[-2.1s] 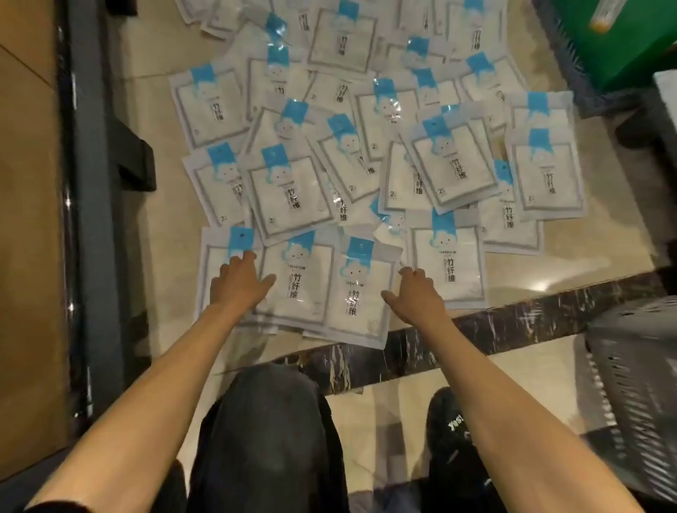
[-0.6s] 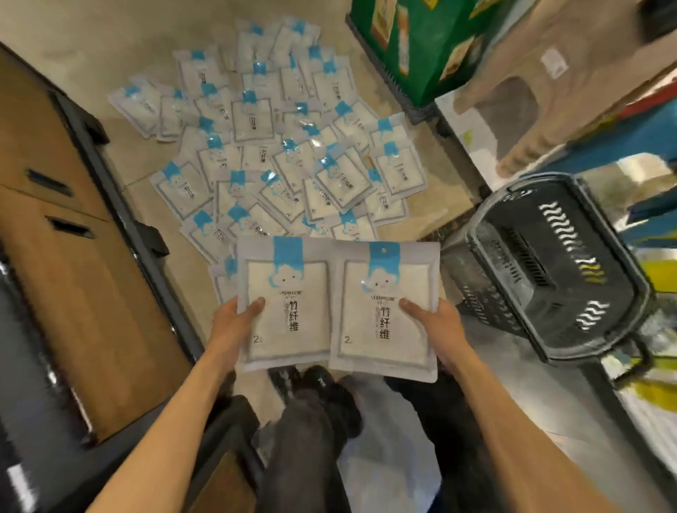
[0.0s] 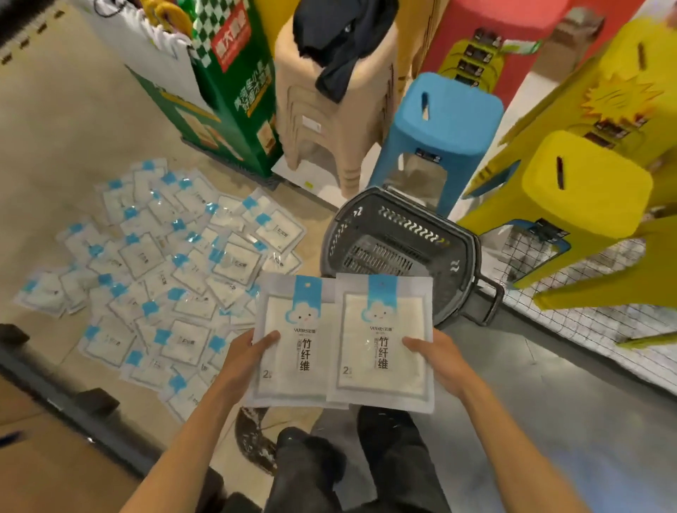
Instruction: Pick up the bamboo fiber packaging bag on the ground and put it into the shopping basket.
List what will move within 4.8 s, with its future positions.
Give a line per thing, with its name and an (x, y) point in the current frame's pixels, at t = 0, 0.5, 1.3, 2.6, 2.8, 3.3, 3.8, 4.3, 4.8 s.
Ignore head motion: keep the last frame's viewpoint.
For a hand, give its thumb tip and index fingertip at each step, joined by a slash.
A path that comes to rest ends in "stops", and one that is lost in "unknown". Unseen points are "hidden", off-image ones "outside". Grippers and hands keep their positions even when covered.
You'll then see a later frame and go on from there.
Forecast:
white and blue bamboo fiber bag: (299, 341) (369, 272) (370, 259) stops
white and blue bamboo fiber bag: (383, 342) (430, 301) (402, 282) stops
left hand: (278, 334)/(281, 334) (351, 263)/(351, 267) (365, 252)/(360, 254) (364, 215)/(358, 204) (350, 192)/(342, 177) (228, 228)/(204, 214) (144, 314)/(122, 310) (180, 351)/(168, 354) (227, 361)/(215, 369)
right hand: (403, 342)/(401, 329) (449, 305)/(448, 300) (409, 286)/(411, 286) (423, 225)/(431, 212) (411, 196)/(418, 179) (330, 186)/(328, 164) (237, 247)/(239, 228) (246, 288)/(250, 273) (274, 302)/(280, 287)

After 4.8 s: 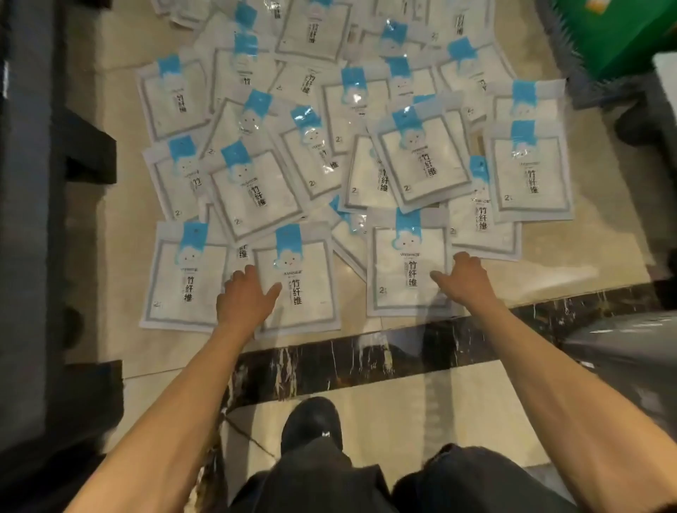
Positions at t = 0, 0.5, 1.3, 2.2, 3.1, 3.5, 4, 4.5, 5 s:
white and blue bamboo fiber bag: (295, 280) (298, 282) (261, 262) hidden outside (658, 375) outside outside outside
white and blue bamboo fiber bag: (409, 262) (406, 263) (465, 273) hidden outside outside outside outside outside
left hand: (279, 284)/(252, 275) (283, 285)/(241, 283) (227, 231)/(229, 227) unknown
right hand: (431, 273)/(458, 260) (414, 268)/(458, 266) (523, 275)/(515, 263) unknown

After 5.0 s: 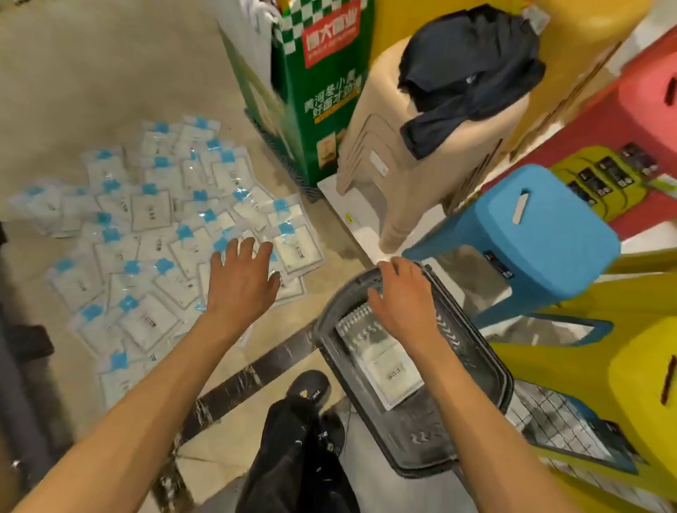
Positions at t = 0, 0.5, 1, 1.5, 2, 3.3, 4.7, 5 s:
white and blue bamboo fiber bag: (213, 283) (213, 283) (213, 283) (213, 283) (213, 283) (149, 296) (363, 337) (374, 343)
white and blue bamboo fiber bag: (236, 261) (236, 261) (236, 261) (236, 261) (236, 261) (210, 270) (429, 398) (421, 395)
left hand: (272, 279)/(261, 252) (128, 298)/(105, 278) (101, 276)/(87, 265) (150, 275)/(141, 270) (198, 280)/(186, 277) (131, 294)/(131, 288) (355, 322)/(351, 325) (373, 330)/(367, 332)
right hand: (374, 288)/(384, 264) (251, 260)/(260, 235) (185, 239)/(195, 220) (210, 244)/(218, 230) (237, 255)/(246, 243) (219, 259)/(225, 263) (450, 406)/(449, 402) (439, 402)/(437, 402)

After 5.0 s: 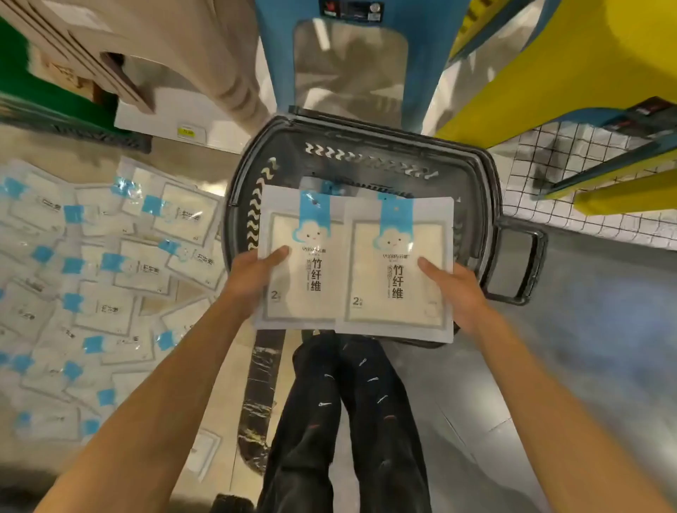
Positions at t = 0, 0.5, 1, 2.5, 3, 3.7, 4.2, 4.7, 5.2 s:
white and blue bamboo fiber bag: (305, 259) (327, 221) (323, 222) (319, 231) (319, 231) (319, 231) hidden hidden hidden
white and blue bamboo fiber bag: (397, 268) (386, 237) (381, 233) (375, 242) stops
left hand: (289, 249)/(288, 255) (315, 215)/(313, 217) (316, 210)/(299, 216) (44, 251)/(0, 230) outside (33, 341)/(15, 333) (144, 278)/(131, 281) (189, 263)/(177, 280) (181, 265)/(177, 266)
right hand: (418, 260)/(418, 259) (400, 237)/(402, 237) (391, 234)/(397, 236) (177, 151)/(171, 100) (35, 243)/(20, 195) (61, 234)/(54, 201) (154, 209)/(153, 188) (180, 210)/(189, 181) (184, 209)/(189, 196)

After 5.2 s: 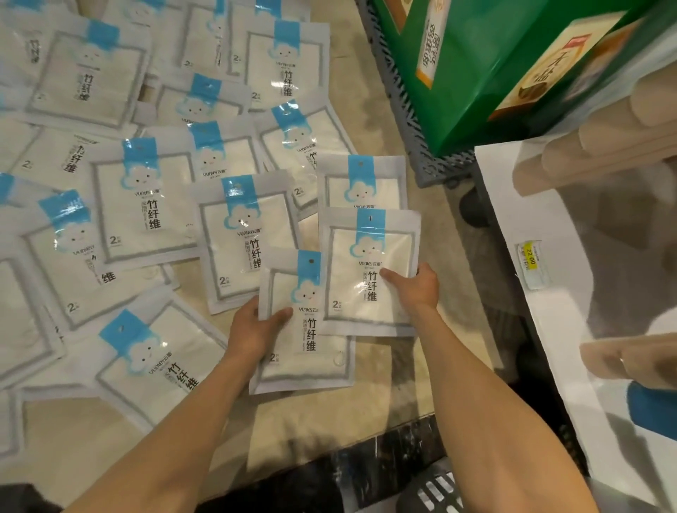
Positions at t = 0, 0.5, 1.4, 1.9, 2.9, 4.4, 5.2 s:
white and blue bamboo fiber bag: (305, 323) (217, 345) hidden hidden outside outside outside
white and blue bamboo fiber bag: (369, 273) (383, 288) hidden hidden outside outside outside
left hand: (290, 310)/(284, 301) (176, 313)/(179, 310) unknown
right hand: (380, 271)/(400, 269) (426, 296)/(433, 274) unknown

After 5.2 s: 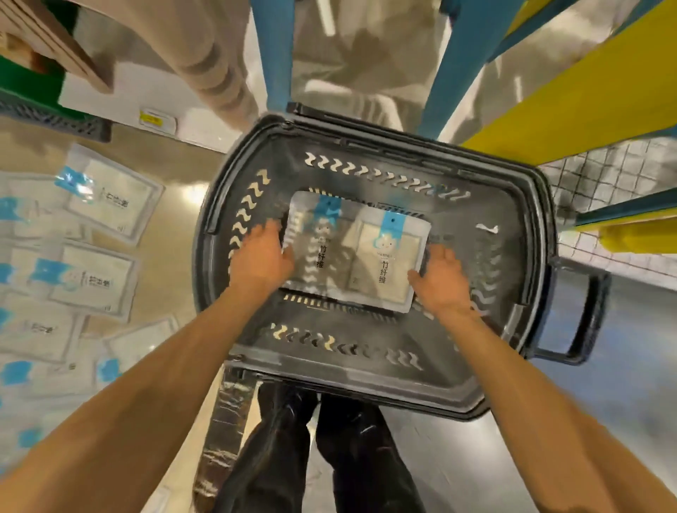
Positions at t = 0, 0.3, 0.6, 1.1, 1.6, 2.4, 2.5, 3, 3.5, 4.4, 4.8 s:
white and blue bamboo fiber bag: (66, 436) (66, 436) (66, 436) (66, 436) (66, 436) (66, 436) (66, 436) (64, 435) (67, 438) outside outside
white and blue bamboo fiber bag: (137, 349) (137, 349) (137, 349) (137, 349) (137, 349) (137, 349) (137, 349) (147, 362) (145, 361) outside outside
left hand: (289, 248)/(275, 231) (226, 248)/(201, 214) (9, 355)/outside outside outside outside (29, 505)/(24, 509) (73, 444)/(72, 471) (73, 446)/(77, 454) outside outside
right hand: (412, 271)/(428, 252) (358, 241)/(365, 197) (204, 272)/(190, 200) outside outside (59, 411)/(53, 383) (82, 391)/(76, 367) (135, 360)/(125, 329) (134, 357)/(139, 340) outside outside

